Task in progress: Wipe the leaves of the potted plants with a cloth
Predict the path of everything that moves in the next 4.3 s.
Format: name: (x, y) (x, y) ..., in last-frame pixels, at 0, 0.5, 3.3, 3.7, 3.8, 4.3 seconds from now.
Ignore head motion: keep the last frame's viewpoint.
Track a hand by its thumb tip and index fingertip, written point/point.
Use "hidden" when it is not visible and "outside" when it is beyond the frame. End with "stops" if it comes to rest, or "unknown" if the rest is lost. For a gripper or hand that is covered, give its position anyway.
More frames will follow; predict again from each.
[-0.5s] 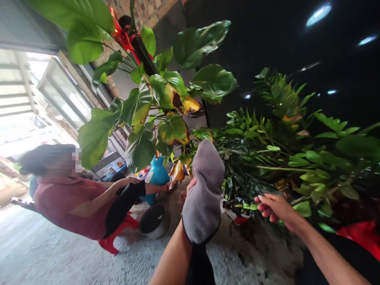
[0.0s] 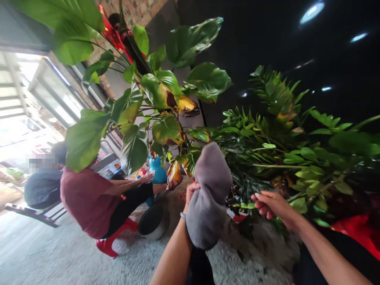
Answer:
gray cleaning cloth: (208, 196) hidden hidden (206, 197) (210, 191) (242, 230)
right hand: (251, 195)/(250, 199) (251, 196)/(250, 200) (255, 193)/(254, 198) (254, 194)/(253, 198) (252, 194)/(251, 198) (243, 201)/(241, 202)

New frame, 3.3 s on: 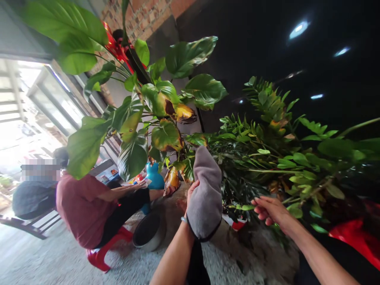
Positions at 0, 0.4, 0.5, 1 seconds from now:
gray cleaning cloth: hidden (203, 203) (208, 197) (240, 238)
right hand: (253, 199)/(251, 204) (251, 200)/(251, 204) (250, 200)/(249, 204) (240, 207)/(238, 208)

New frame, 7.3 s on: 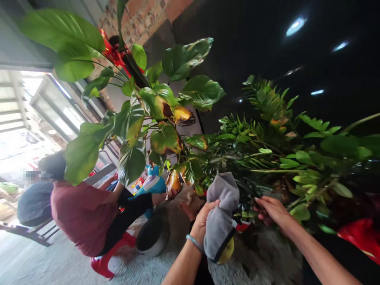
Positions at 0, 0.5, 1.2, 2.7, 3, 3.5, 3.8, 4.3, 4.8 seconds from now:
gray cleaning cloth: (221, 217) (234, 231) (236, 239) (241, 245) (225, 218) (218, 203) (224, 218) (229, 226) (232, 229)
left hand: (219, 197)/(219, 199) (236, 209)/(238, 203) (233, 220)/(235, 212) (238, 224)/(239, 218) (224, 197)/(223, 188) (217, 184)/(217, 182) (224, 196)/(224, 192) (228, 198)/(229, 195) (231, 204)/(231, 199)
right hand: (251, 199)/(256, 205) (252, 199)/(256, 204) (248, 197)/(246, 201) (246, 199)/(249, 207) (263, 182)/(267, 183) (260, 182)/(265, 186) (254, 183)/(261, 191) (256, 187)/(259, 193) (247, 200)/(256, 209)

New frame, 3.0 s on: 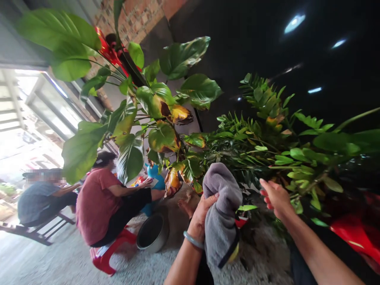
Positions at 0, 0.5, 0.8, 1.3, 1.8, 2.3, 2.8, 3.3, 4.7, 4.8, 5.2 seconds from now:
gray cleaning cloth: (222, 214) (215, 200) (221, 214) (226, 221) (228, 224) (229, 227) (219, 236) hidden (210, 190) (219, 213) (210, 188)
left hand: (221, 194)/(220, 185) (215, 181)/(215, 179) (222, 192)/(221, 189) (225, 194)/(226, 192) (228, 200)/(228, 196) (229, 203)/(229, 198) (219, 210)/(220, 203) unknown
right hand: (259, 179)/(263, 180) (256, 178)/(261, 183) (250, 180)/(257, 187) (252, 183)/(255, 189) (244, 197)/(252, 205) (249, 196)/(254, 201) (247, 197)/(252, 202) (246, 198)/(250, 203) (244, 195)/(248, 201) stops

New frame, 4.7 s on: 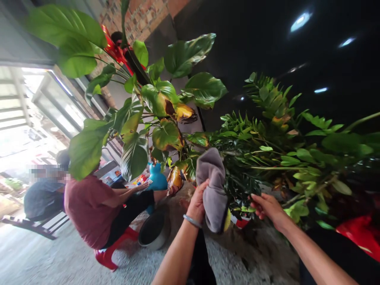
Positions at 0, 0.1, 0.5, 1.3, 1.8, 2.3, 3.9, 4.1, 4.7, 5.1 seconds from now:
gray cleaning cloth: (213, 190) (222, 213) (213, 188) (230, 209) (234, 205) (224, 210) (211, 210) (206, 186) (217, 194) (217, 190)
left hand: (211, 182)/(211, 181) (220, 197)/(220, 194) (212, 182)/(212, 182) (229, 193)/(229, 188) (232, 194)/(233, 186) (225, 193)/(226, 187) (208, 196)/(208, 196) (202, 174)/(202, 174) (215, 185)/(216, 185) (211, 177)/(211, 177)
right hand: (247, 196)/(251, 201) (248, 196)/(252, 202) (250, 198)/(251, 202) (250, 198)/(254, 203) (249, 205)/(251, 208) (248, 201)/(253, 205) (249, 201)/(254, 207) (248, 197)/(252, 205) (247, 198)/(249, 205) (250, 201)/(250, 207)

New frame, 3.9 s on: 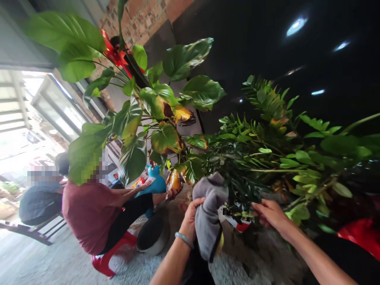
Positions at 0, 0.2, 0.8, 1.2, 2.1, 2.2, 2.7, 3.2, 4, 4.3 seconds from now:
gray cleaning cloth: (210, 214) (205, 189) (217, 197) (217, 193) (232, 227) (228, 208) (224, 212) (219, 221) (218, 206) (217, 205)
left hand: (207, 199)/(207, 199) (201, 177)/(202, 177) (215, 188)/(216, 188) (210, 180)/(210, 180) (232, 210)/(235, 202) (224, 193)/(226, 185) (222, 198)/(223, 191) (216, 205)/(218, 200) (215, 193)/(215, 194) (212, 191)/(214, 188)

